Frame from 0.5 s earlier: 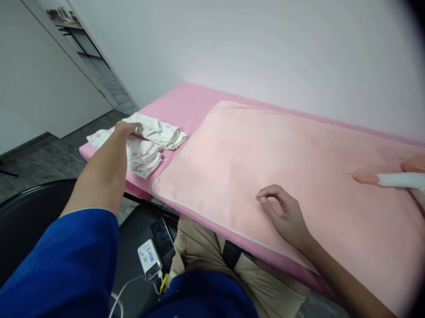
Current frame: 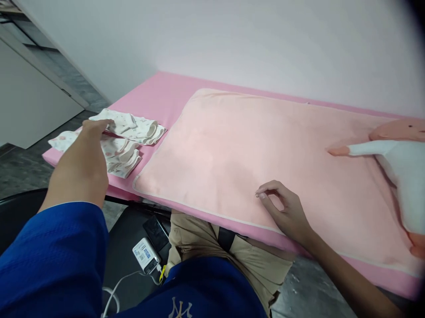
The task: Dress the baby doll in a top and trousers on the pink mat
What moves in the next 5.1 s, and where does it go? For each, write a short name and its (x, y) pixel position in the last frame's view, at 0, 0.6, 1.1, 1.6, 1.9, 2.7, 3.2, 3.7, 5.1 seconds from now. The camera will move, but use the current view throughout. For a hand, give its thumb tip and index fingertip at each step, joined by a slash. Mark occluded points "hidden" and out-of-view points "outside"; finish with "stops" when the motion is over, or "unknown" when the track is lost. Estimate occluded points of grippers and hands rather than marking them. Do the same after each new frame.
white baby top with green print: (26, 147) (113, 139) (242, 227) (257, 245) (256, 180) (265, 149) (263, 150) (264, 146) (255, 141)
right hand: (261, 195)/(258, 195) (239, 195)/(234, 190) (223, 208)/(236, 193) (302, 283)/(285, 275) (309, 150)/(320, 166) (307, 139)/(313, 139) (310, 141)/(311, 138) (252, 162)/(261, 165) (220, 171)/(211, 155)

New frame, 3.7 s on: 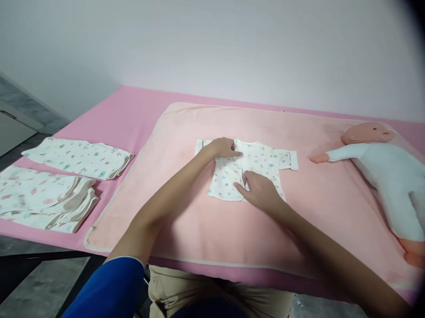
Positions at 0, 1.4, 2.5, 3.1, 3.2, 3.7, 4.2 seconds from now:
left hand: (242, 154)/(231, 152) (225, 144)/(223, 143) (257, 152)/(250, 148) (256, 150)/(249, 150) (255, 151)/(249, 151) (260, 148)/(252, 152) (276, 158)/(276, 153)
right hand: (237, 184)/(248, 187) (202, 202)/(189, 185) (257, 194)/(267, 196) (256, 195)/(262, 193) (253, 200)/(262, 200) (272, 189)/(275, 196) (305, 193)/(309, 192)

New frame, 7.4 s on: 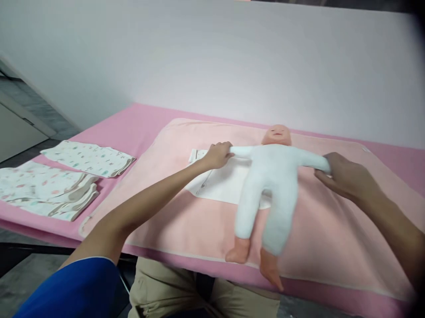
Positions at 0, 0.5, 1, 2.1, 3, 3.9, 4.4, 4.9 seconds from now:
baby doll with white body: (274, 172) (231, 169) (226, 172) (238, 169) hidden (237, 171) (232, 170) (231, 168)
left hand: (233, 153)/(232, 150) (196, 155)/(195, 153) (211, 173)/(209, 172) (216, 159)/(214, 158) (206, 147)/(203, 150) (213, 145)/(209, 148) (220, 148)/(215, 149) (268, 166)/(264, 160)
right hand: (318, 172)/(324, 166) (261, 165)/(265, 162) (219, 157)/(217, 148) (226, 145)/(228, 143) unknown

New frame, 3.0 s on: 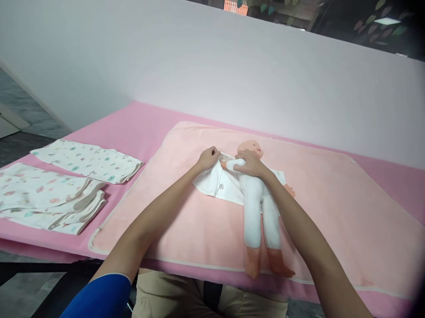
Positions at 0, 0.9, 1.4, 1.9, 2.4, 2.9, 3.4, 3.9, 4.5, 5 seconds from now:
white baby top with green print: (234, 185) (240, 185) (239, 186) (239, 182) (238, 181) (241, 182) (243, 178) stops
baby doll with white body: hidden (247, 178) (244, 177) (239, 175) (237, 173) (238, 175) (243, 174) (245, 180) stops
left hand: (218, 153)/(216, 156) (227, 153)/(224, 155) (234, 155)/(230, 156) (279, 174)/(274, 168) (274, 172)/(266, 169) (274, 164)/(272, 163) (236, 167)/(233, 162) (234, 176)/(230, 177) (217, 191)/(214, 187) (205, 165)/(204, 160)

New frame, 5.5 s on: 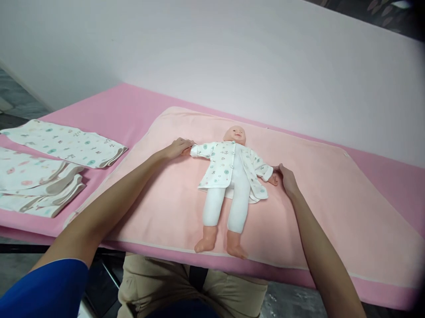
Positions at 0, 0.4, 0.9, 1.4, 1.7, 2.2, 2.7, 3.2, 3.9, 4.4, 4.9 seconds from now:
left hand: (194, 143)/(195, 149) (190, 140)/(191, 143) (191, 144)/(188, 147) (195, 160)/(194, 158) (190, 158)/(184, 153) (207, 184)/(206, 181) (199, 189)/(199, 186) (249, 155)/(242, 152) (244, 147)/(239, 150) (239, 141)/(235, 143) (239, 142)/(234, 143)
right hand: (279, 163)/(268, 170) (283, 166)/(276, 165) (275, 170)/(273, 172) (268, 175)/(268, 172) (269, 177)/(276, 169) (260, 191)/(263, 192) (239, 193)/(240, 188) (251, 201)/(251, 193) (252, 204)/(252, 201) (237, 187)/(235, 185) (232, 189)/(234, 184)

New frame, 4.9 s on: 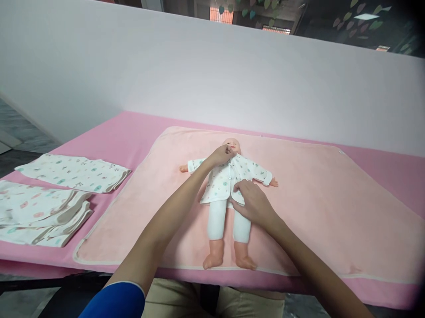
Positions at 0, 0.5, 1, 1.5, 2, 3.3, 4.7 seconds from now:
left hand: (236, 154)/(231, 155) (236, 154)/(231, 155) (208, 196)/(209, 184) (200, 206)/(200, 201) (220, 156)/(220, 157) (222, 156)/(222, 155) (223, 154)/(225, 154)
right hand: (234, 199)/(235, 195) (233, 194)/(235, 197) (253, 214)/(253, 207) (256, 210)/(258, 207) (242, 168)/(244, 165) (229, 156)/(229, 156) (235, 154)/(237, 151)

